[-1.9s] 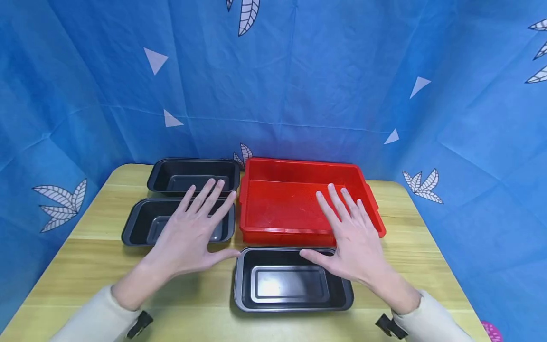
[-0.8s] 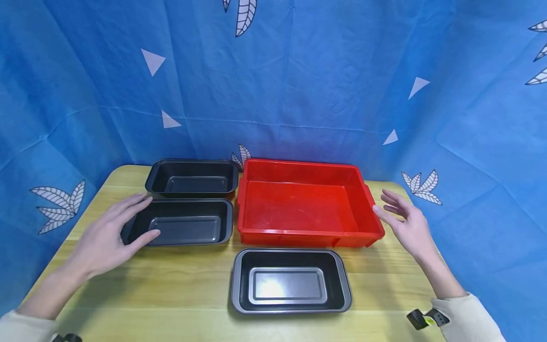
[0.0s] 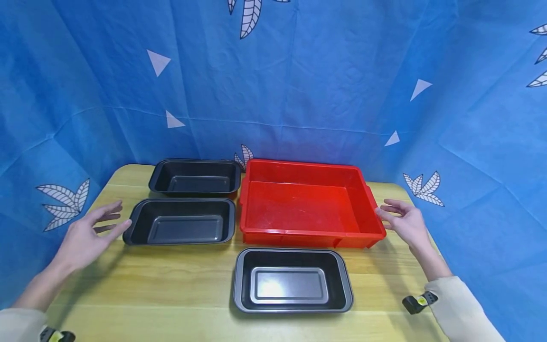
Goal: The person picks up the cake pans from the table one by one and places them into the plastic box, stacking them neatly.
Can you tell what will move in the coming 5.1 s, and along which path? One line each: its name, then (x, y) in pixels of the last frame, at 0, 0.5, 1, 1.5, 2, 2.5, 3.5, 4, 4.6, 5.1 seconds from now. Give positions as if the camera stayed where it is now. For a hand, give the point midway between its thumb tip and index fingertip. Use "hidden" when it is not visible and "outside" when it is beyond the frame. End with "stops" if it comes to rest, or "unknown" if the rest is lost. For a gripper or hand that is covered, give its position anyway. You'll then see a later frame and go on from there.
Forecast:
dark metal loaf pan: (180, 221) (180, 221) (180, 221) (180, 221) (180, 222) (179, 222) (178, 216) (189, 208) (210, 195) (238, 190)
left hand: (130, 211) (136, 213) (140, 210) (144, 209) (143, 210) (141, 212) (139, 204) (144, 195) (164, 183) (193, 176)

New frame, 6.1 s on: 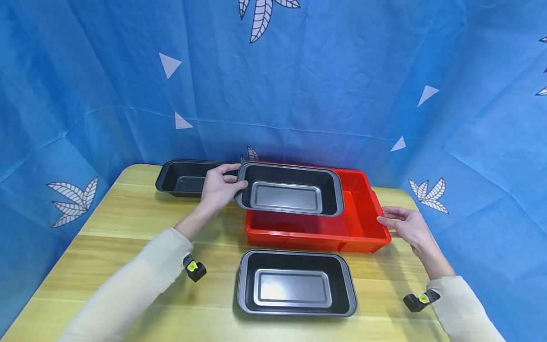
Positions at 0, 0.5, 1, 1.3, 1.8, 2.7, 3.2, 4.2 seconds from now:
dark metal loaf pan: (289, 189) (306, 190) (315, 197) (317, 200) (321, 205) (323, 210) stops
left hand: (247, 174) (266, 176) (277, 181) (279, 184) (285, 189) (285, 196) (279, 197) (240, 221)

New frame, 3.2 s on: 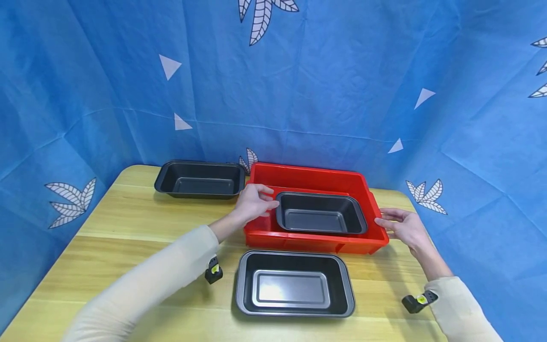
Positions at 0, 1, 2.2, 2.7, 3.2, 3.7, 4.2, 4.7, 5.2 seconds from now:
dark metal loaf pan: (294, 283) (294, 283) (294, 283) (294, 284) (294, 284) (284, 286) (273, 278) (276, 260) (280, 234)
left hand: (278, 197) (239, 221) (250, 259) (253, 261) (254, 263) (245, 261) (236, 250) (234, 230) (237, 206)

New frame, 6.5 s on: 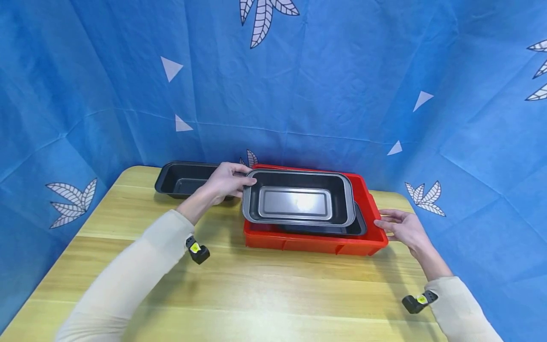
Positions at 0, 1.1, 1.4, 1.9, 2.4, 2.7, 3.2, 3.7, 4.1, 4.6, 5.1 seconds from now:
dark metal loaf pan: (298, 198) (320, 204) (321, 208) (321, 210) stops
left hand: (258, 178) (281, 185) (285, 188) (285, 190) (288, 193) (287, 190) (280, 184) (256, 170) (228, 164) (192, 157) (165, 161)

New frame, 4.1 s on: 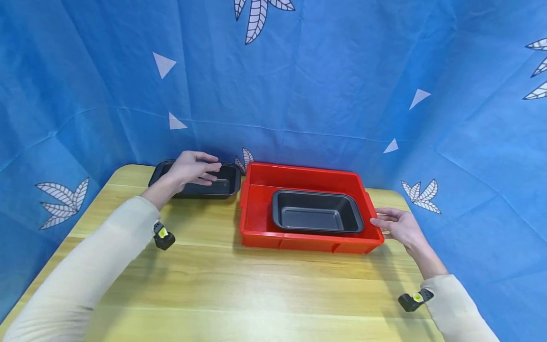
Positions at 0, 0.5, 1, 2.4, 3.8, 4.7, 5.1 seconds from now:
dark metal loaf pan: (195, 180) (195, 180) (195, 180) (195, 179) (194, 184) (186, 187) (185, 185)
left hand: (223, 163) (187, 156) (159, 159) (162, 174) (157, 184) (147, 190) (145, 188)

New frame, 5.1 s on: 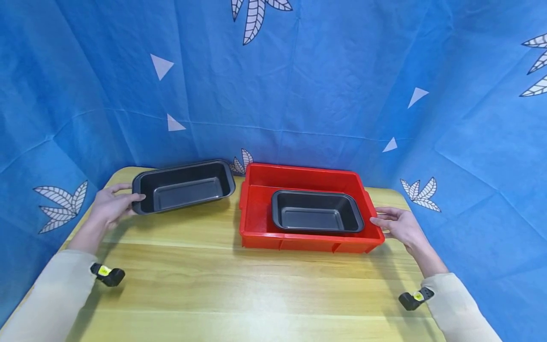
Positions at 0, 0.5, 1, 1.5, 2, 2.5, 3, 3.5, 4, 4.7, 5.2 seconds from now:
dark metal loaf pan: (184, 186) (184, 180) (194, 179) (211, 179) (231, 184) (259, 187) (280, 191) (295, 193) (306, 198) (313, 199) (319, 203)
left hand: (144, 190) (142, 185) (151, 182) (166, 178) (187, 180) (213, 182) (235, 186) (251, 188) (264, 189) (272, 191) (280, 192)

